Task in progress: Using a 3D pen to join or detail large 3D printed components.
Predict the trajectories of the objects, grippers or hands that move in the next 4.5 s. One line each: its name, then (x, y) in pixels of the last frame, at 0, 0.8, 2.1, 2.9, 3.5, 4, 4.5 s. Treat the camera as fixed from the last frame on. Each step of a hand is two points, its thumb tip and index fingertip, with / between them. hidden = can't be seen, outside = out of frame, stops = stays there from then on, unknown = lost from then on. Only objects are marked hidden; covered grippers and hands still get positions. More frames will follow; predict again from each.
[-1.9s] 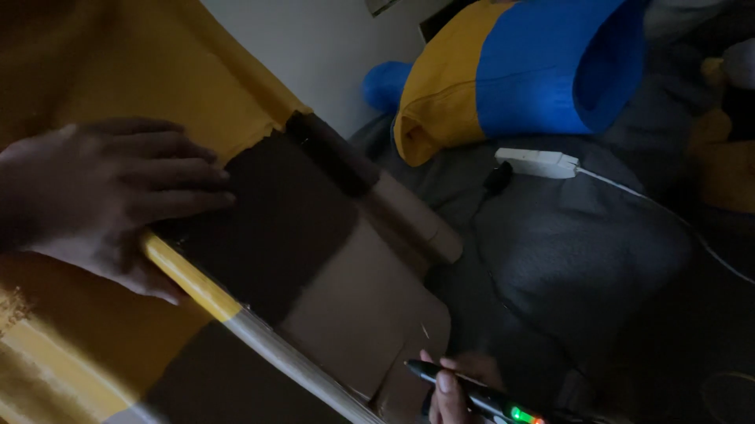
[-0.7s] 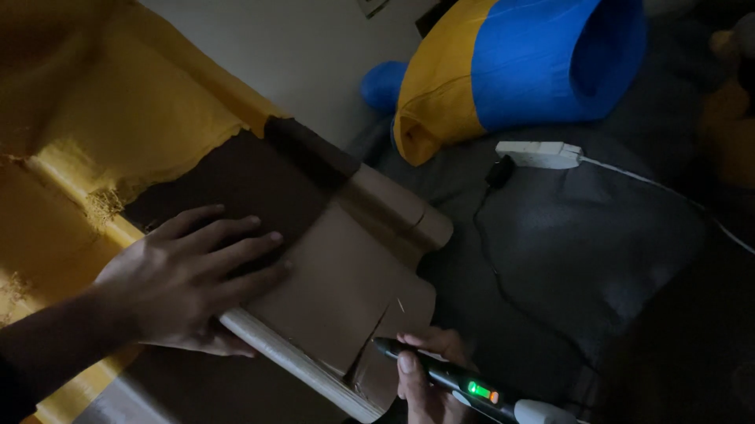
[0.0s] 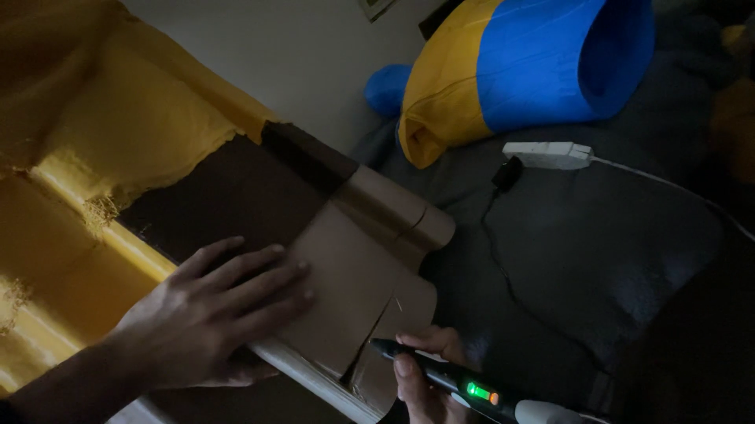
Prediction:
black 3D pen: (472, 387) (471, 378) (467, 390) (475, 398) (484, 398) hidden hidden
left hand: (268, 379)/(309, 292) (284, 381)/(314, 304) (281, 384)/(316, 306) (275, 386)/(311, 309) (274, 384)/(305, 306) (276, 383)/(318, 301) (279, 384)/(323, 297)
right hand: (398, 357)/(410, 344) (405, 354)/(413, 356) (393, 372)/(405, 362) (407, 376)/(422, 365) (421, 375)/(436, 368) unknown

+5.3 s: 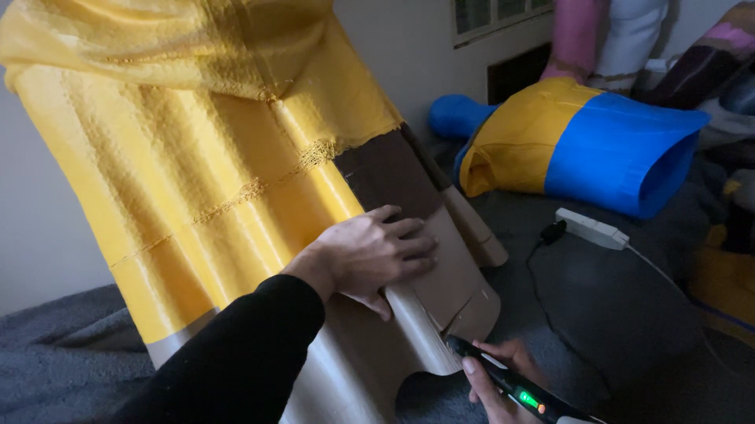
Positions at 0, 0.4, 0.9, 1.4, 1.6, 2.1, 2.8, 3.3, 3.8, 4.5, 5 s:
black 3D pen: (525, 393) (524, 393) (523, 393) (524, 391) (526, 390) (528, 388) (547, 371) (560, 363) (557, 369) (561, 366) (569, 368)
right hand: (468, 361)/(479, 350) (469, 362)/(483, 351) (468, 361)/(482, 351) (469, 360)/(482, 350) (471, 358)/(484, 349) (473, 357)/(487, 348) (495, 345)/(499, 342) (519, 348)/(516, 334) (504, 369)/(516, 343) (511, 359)/(516, 339) (519, 359)/(522, 336)

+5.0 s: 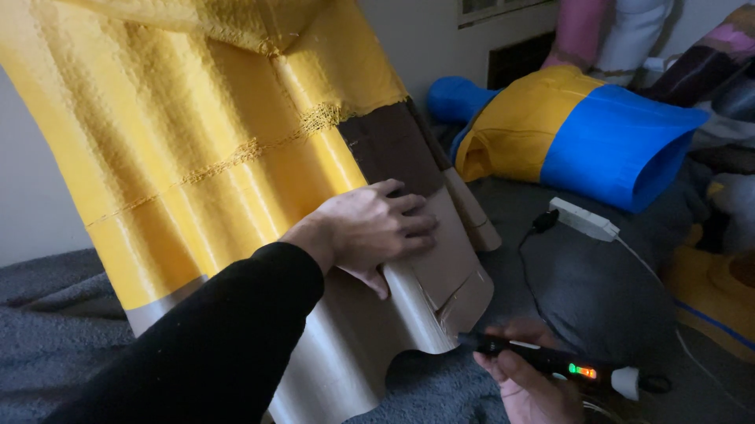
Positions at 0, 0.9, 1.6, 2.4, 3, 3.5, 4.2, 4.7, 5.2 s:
black 3D pen: (557, 364) (551, 326) (559, 346) (551, 338) (573, 336) (549, 337) stops
right hand: (507, 353)/(512, 330) (553, 341)/(520, 297) (584, 376)/(514, 312) (501, 334)/(506, 316) (546, 339)/(535, 316) (498, 321)/(495, 313) (495, 317)/(494, 315) (493, 321)/(493, 316) (492, 320)/(491, 322)

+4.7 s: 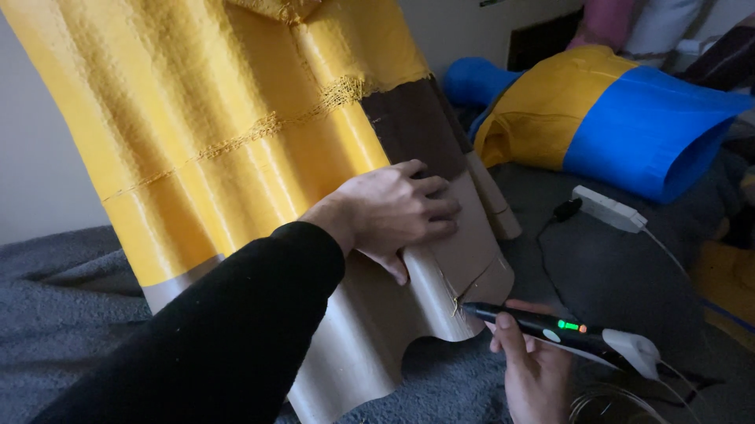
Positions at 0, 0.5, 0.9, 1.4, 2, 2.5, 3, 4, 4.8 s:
black 3D pen: (560, 332) (558, 331) (560, 332) (563, 333) (560, 329) (558, 322) (555, 322) (552, 321) (562, 316)
right hand: (505, 314)/(505, 310) (504, 313)/(503, 316) (505, 313)/(507, 325) (505, 312)/(503, 315) (499, 310)/(503, 298) (498, 305)/(502, 296) (496, 304)/(505, 292) (491, 304)/(499, 294) (503, 296)/(510, 285)

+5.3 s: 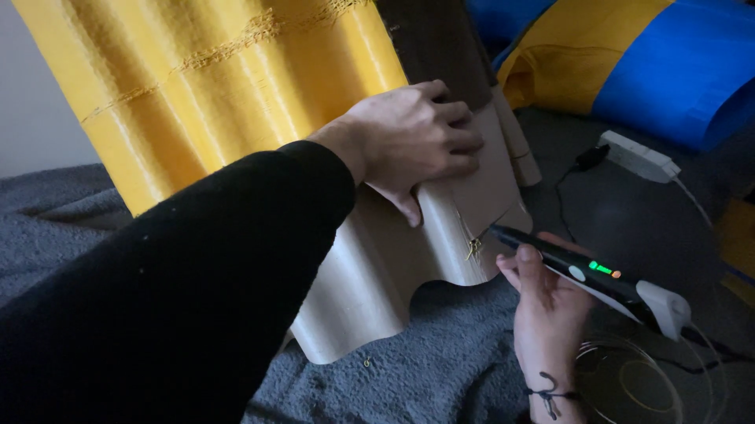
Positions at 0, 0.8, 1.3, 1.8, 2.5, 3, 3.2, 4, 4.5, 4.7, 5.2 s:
black 3D pen: (590, 273) (601, 266) (609, 261) (611, 258) (608, 258) (601, 258) (596, 257) (592, 258) (587, 259) (586, 261) (579, 264)
right hand: (526, 249)/(537, 240) (538, 239)/(553, 227) (548, 234)/(554, 226) (551, 231)/(557, 223) (549, 232)/(544, 238) (540, 236)/(537, 231) (534, 237)/(533, 231) (529, 243)/(532, 237) (526, 250)/(529, 247) (524, 254)/(528, 242) (515, 259)/(522, 246)

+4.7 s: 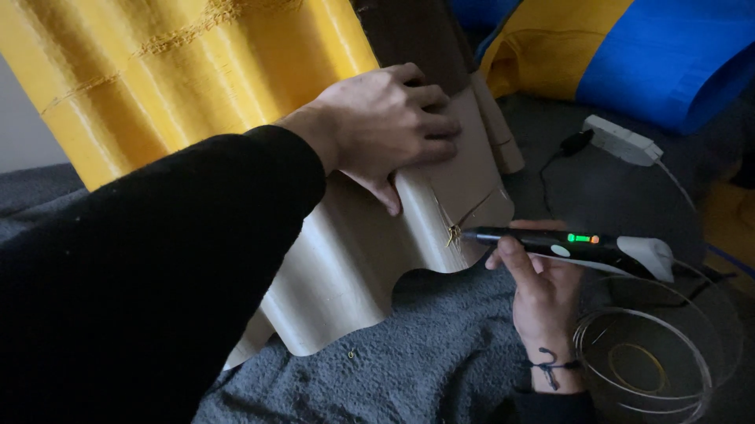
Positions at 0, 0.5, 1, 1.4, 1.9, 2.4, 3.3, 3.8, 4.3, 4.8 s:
right hand: (509, 241)/(513, 230) (501, 247)/(508, 234) (499, 249)/(505, 235) (497, 248)/(502, 235) (499, 246)/(506, 229) (503, 248)/(510, 239) (503, 241)/(512, 229) (509, 241)/(516, 233) (511, 239)/(520, 227) (510, 232)/(524, 218)

